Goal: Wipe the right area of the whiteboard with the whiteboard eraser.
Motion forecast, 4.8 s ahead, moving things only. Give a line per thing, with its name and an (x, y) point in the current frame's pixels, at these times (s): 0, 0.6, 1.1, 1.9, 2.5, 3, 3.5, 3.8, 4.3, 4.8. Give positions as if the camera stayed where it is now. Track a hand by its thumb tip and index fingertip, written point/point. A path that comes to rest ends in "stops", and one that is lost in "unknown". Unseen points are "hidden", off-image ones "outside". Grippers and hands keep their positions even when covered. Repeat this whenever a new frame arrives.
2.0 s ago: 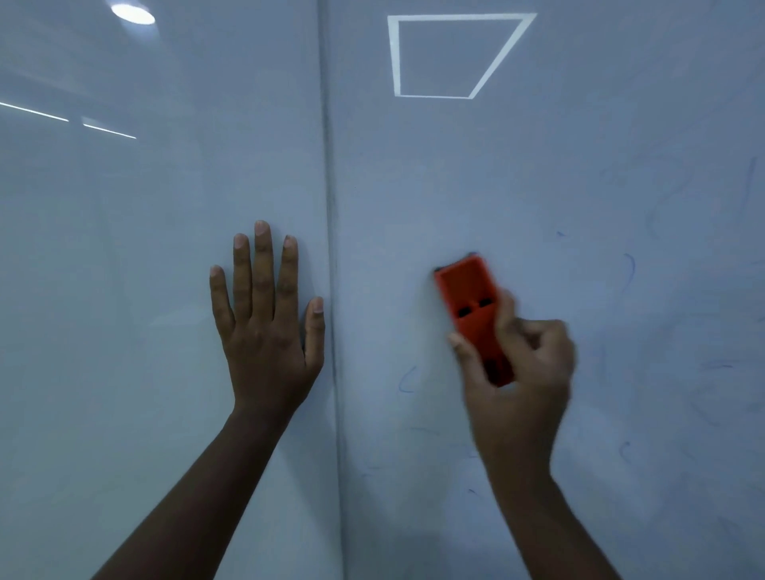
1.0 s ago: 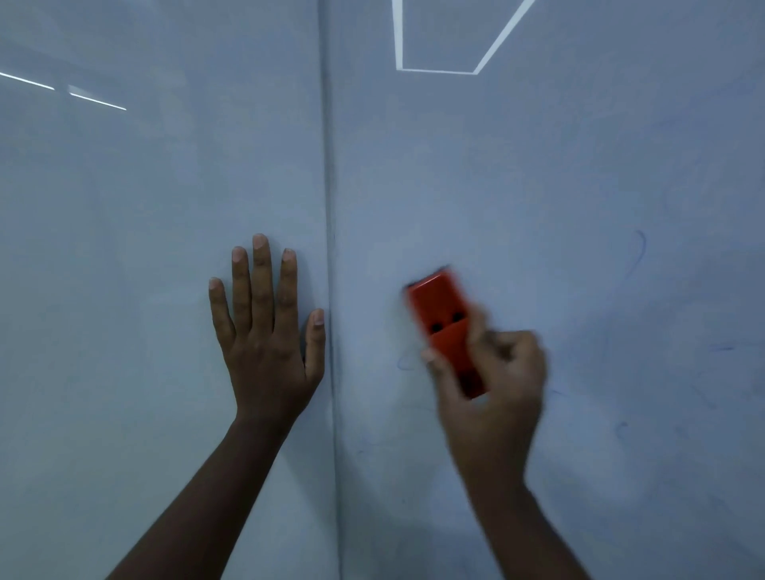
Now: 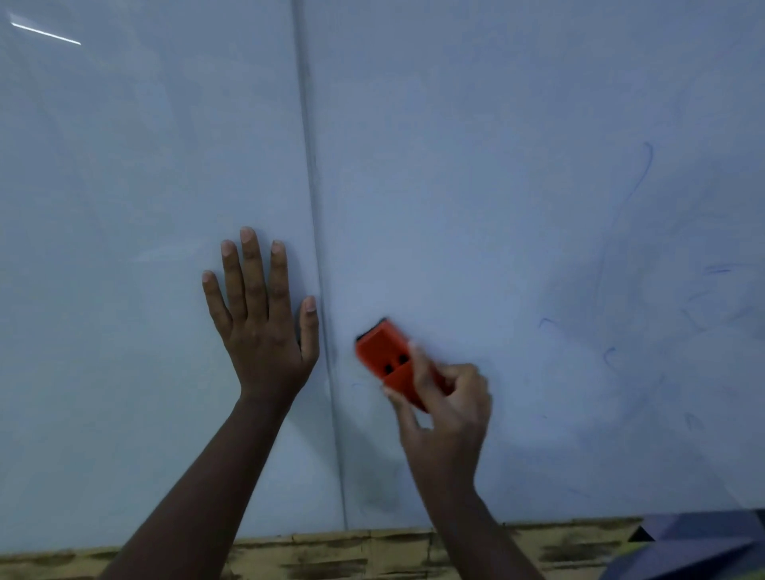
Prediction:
red whiteboard eraser: (402, 366) (490, 420) (386, 450) (470, 450) (400, 478) (378, 497) (408, 477) (419, 489) (413, 522) (519, 490)
left hand: (300, 292)/(262, 242) (300, 353)/(271, 313) (310, 376)/(279, 338) (313, 393)/(284, 358) (324, 409)/(293, 373) (331, 415)/(300, 378) (332, 421)/(305, 385) (332, 424)/(307, 388) (335, 431)/(315, 393) (404, 439)/(399, 397)
right hand: (386, 396)/(411, 353) (479, 440)/(515, 406) (395, 462)/(391, 430) (448, 465)/(488, 442) (391, 503)/(419, 464) (348, 511)/(383, 507) (394, 481)/(421, 483) (402, 497)/(432, 490) (411, 523)/(415, 522) (522, 486)/(527, 488)

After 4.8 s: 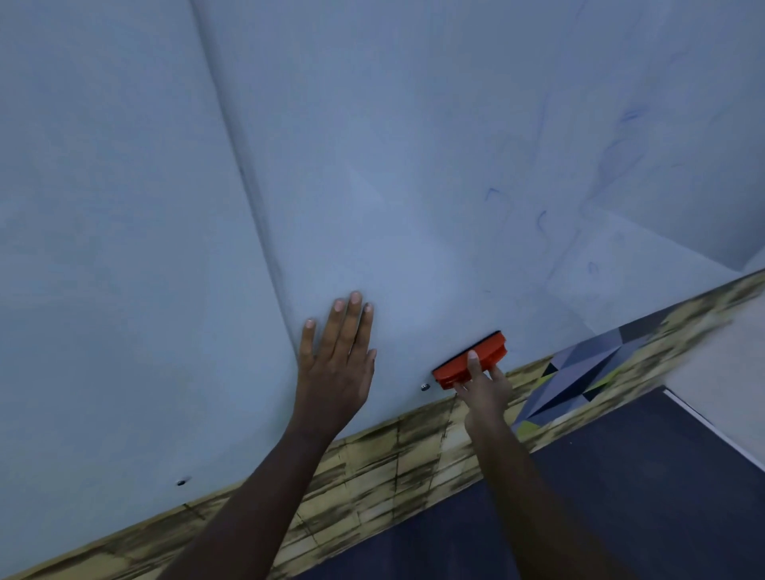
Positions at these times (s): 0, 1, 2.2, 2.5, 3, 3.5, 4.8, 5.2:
red whiteboard eraser: (470, 360) (482, 366) (448, 338) (552, 243) (475, 275) (580, 131) (523, 109) outside
left hand: (366, 345)/(355, 304) (371, 343)/(354, 303) (399, 275)/(391, 230) (402, 254)/(396, 203) (402, 255)/(394, 207) (402, 258)/(395, 212) outside outside
right hand: (473, 356)/(475, 357) (487, 361)/(487, 369) (445, 349)/(456, 312) (539, 254)/(571, 224) (461, 294)/(480, 239) (567, 140)/(610, 95) (517, 141)/(532, 56) outside

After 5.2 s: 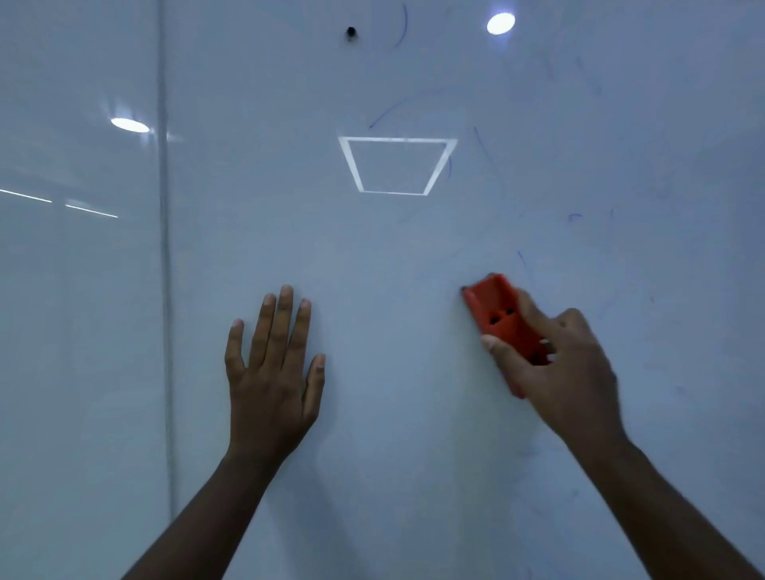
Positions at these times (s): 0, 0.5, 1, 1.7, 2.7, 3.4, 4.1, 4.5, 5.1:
red whiteboard eraser: (507, 330) (378, 348) (531, 238) (394, 183) (391, 82) outside outside (454, 17) (617, 57)
left hand: (310, 352)/(293, 303) (309, 346)/(292, 297) (292, 224)/(280, 167) (295, 226)/(282, 169) (295, 152)/(282, 92) (302, 152)/(286, 91) (298, 152)/(283, 95) (357, 132)/(343, 83) (423, 143)/(412, 84)
right hand: (496, 338)/(527, 287) (367, 370)/(391, 308) (512, 235)/(549, 193) (379, 205)/(398, 142) (374, 102)/(403, 37) outside outside (443, 29)/outside (599, 44)/(658, 15)

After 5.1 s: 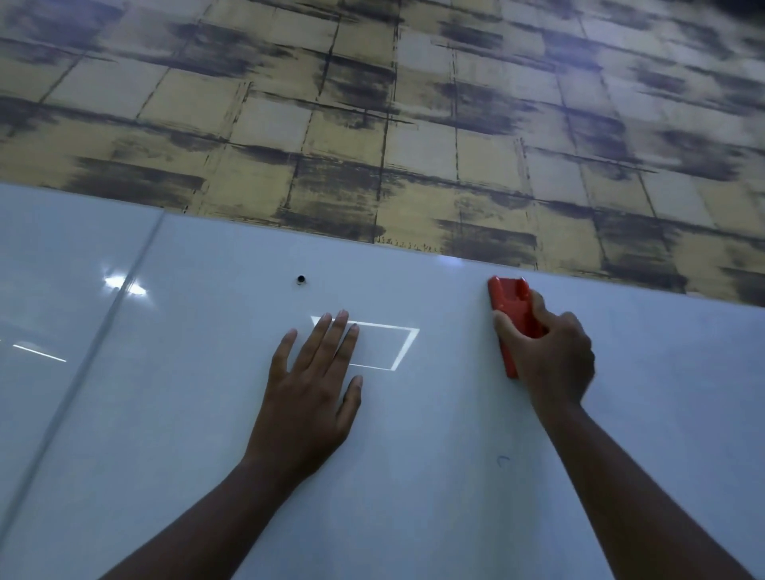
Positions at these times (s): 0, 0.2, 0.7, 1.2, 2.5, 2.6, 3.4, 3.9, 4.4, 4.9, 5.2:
red whiteboard eraser: (516, 321) (520, 326) (391, 316) (489, 382) outside outside outside outside outside outside outside
left hand: (351, 376)/(346, 324) (350, 377)/(345, 325) (348, 377)/(343, 326) (345, 381)/(342, 328) (333, 460)/(323, 397) (330, 470)/(322, 405) (340, 576)/(318, 504) outside outside outside outside
right hand: (499, 312)/(540, 295) (504, 316)/(545, 310) (386, 324)/(419, 280) (471, 380)/(509, 346) outside/(411, 523) outside/(417, 525) outside outside outside outside outside

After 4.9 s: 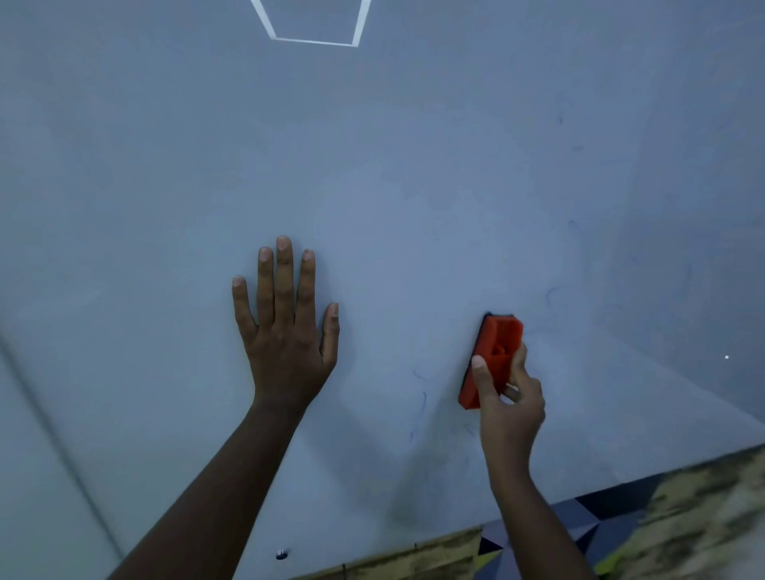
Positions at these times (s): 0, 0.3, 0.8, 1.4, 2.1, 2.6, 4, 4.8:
red whiteboard eraser: (491, 360) (473, 332) (432, 393) (422, 417) (427, 421) (446, 495) (483, 500) (504, 487)
left hand: (323, 301)/(291, 254) (325, 317)/(295, 272) (325, 344)/(299, 303) (328, 370)/(303, 332) (331, 396)/(308, 360) (333, 413)/(310, 377) (333, 433)/(308, 397) (401, 387)/(391, 348)
right hand: (481, 360)/(524, 342) (460, 333)/(506, 315) (422, 406)/(460, 370) (399, 442)/(436, 406) (407, 434)/(450, 410) (440, 496)/(467, 488) (496, 482)/(494, 492) (512, 479)/(496, 492)

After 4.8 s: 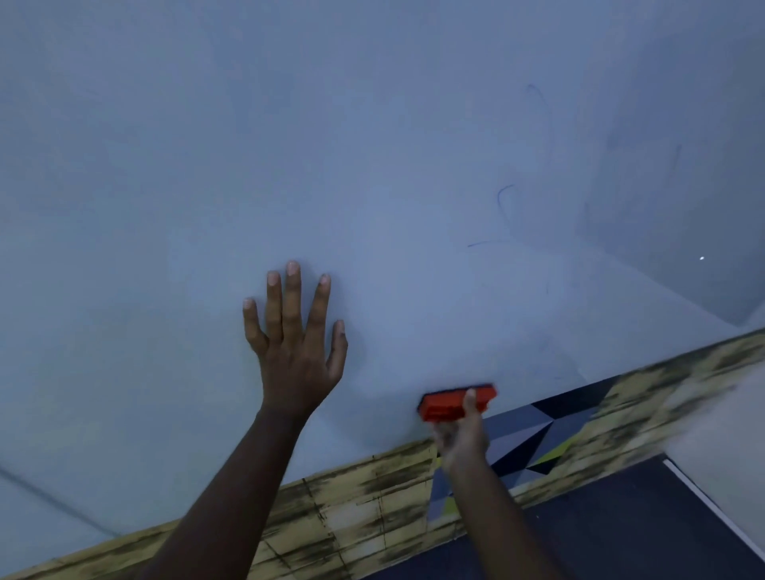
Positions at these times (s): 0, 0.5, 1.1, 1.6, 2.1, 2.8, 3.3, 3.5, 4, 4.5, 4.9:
red whiteboard eraser: (457, 402) (477, 315) (485, 331) (546, 344) (485, 311) (478, 253) (630, 109) (533, 140) (475, 195) (505, 6) outside
left hand: (328, 316)/(306, 272) (336, 322)/(314, 281) (331, 322)/(315, 283) (377, 276)/(370, 234) (383, 278)/(369, 234) (344, 162)/(319, 99) (342, 162)/(322, 87) (343, 160)/(321, 89) (343, 152)/(318, 84) outside outside
right hand: (463, 395)/(450, 406) (485, 305)/(493, 310) (491, 324)/(509, 323) (555, 331)/(560, 330) (476, 329)/(499, 276) (465, 274)/(490, 216) (622, 105)/(677, 61) (512, 162)/(553, 102) (474, 204)/(495, 136) (486, 40)/outside (466, 12)/outside

